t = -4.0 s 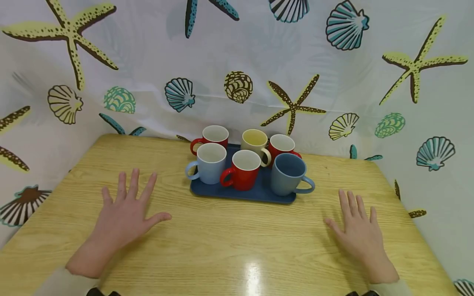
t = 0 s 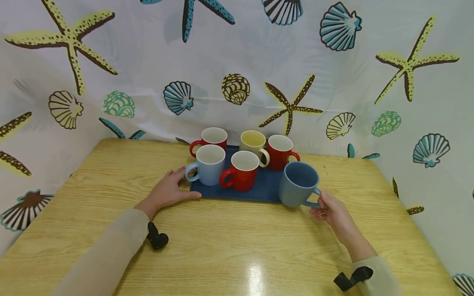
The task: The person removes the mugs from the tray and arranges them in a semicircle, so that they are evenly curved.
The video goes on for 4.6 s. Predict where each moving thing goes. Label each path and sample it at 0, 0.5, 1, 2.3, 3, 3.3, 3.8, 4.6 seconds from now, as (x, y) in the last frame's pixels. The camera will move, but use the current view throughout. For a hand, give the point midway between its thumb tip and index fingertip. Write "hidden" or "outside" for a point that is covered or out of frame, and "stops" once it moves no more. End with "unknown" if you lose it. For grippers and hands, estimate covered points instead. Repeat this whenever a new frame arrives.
large dark blue mug: (298, 184) (307, 203) (312, 226) (317, 257) stops
right hand: (300, 193) (314, 212) (321, 233) (324, 264) (319, 257) (325, 246) (328, 222) (308, 198)

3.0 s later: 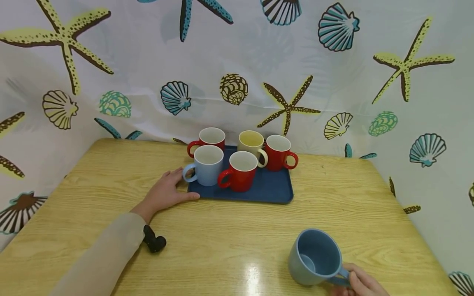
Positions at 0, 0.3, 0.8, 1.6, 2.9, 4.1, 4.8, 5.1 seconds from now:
right hand: (318, 257) (324, 246) (327, 222) (307, 198) (284, 165) (276, 159) stops

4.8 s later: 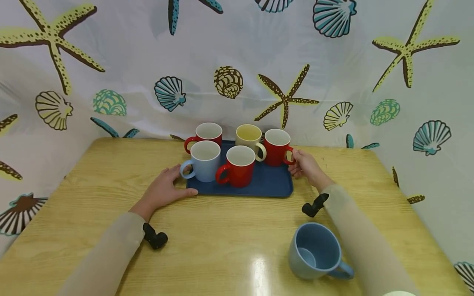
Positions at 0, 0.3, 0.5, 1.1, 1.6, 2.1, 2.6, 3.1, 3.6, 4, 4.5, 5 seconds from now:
red mug with white interior: (276, 147) (278, 146) (280, 146) (285, 158) (285, 174) (281, 196) (280, 212) (281, 218) (282, 224) stops
right hand: (275, 154) (276, 154) (278, 154) (285, 165) (289, 179) (290, 194) (289, 205) (292, 211) (292, 216) (291, 218) (285, 214) (286, 205)

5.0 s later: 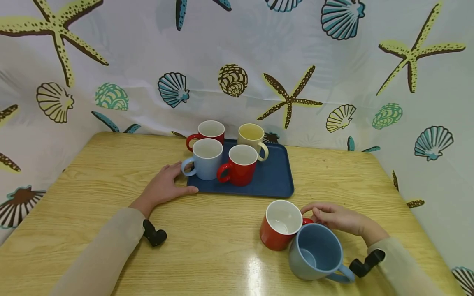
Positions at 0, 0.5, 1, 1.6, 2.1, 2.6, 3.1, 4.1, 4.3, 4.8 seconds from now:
pale yellow mug: (250, 139) (250, 139) (250, 139) (250, 139) (250, 139) (251, 139) (253, 141) (269, 152) (273, 153) (277, 161)
right hand: (287, 206) (285, 191) (277, 171) (264, 153) (253, 148) (247, 153) (251, 155) (269, 161) (273, 163) (278, 170)

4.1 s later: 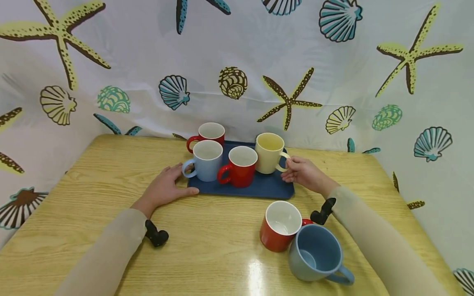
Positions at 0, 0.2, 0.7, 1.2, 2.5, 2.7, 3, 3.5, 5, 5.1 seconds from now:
pale yellow mug: (269, 153) (272, 154) (276, 162) (272, 172) (257, 196) (256, 199) (256, 201) stops
right hand: (269, 162) (272, 164) (278, 171) (278, 180) (267, 196) (265, 197) (264, 199) (263, 200) (279, 188) (280, 186)

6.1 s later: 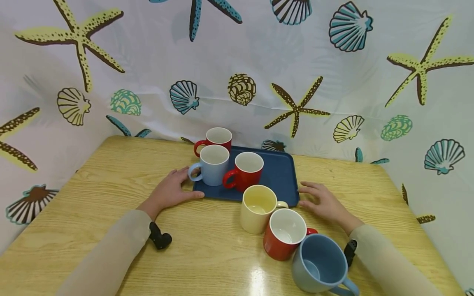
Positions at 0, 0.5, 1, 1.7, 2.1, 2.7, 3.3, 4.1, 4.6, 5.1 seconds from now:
light blue mug with white interior: (214, 165) (214, 165) (214, 165) (214, 165) (214, 165) (214, 165) (215, 164) (218, 165) (210, 169) (209, 183)
left hand: (193, 178) (192, 178) (193, 178) (186, 170) (184, 167) (188, 167) (189, 166) (191, 169) (182, 174) (176, 186)

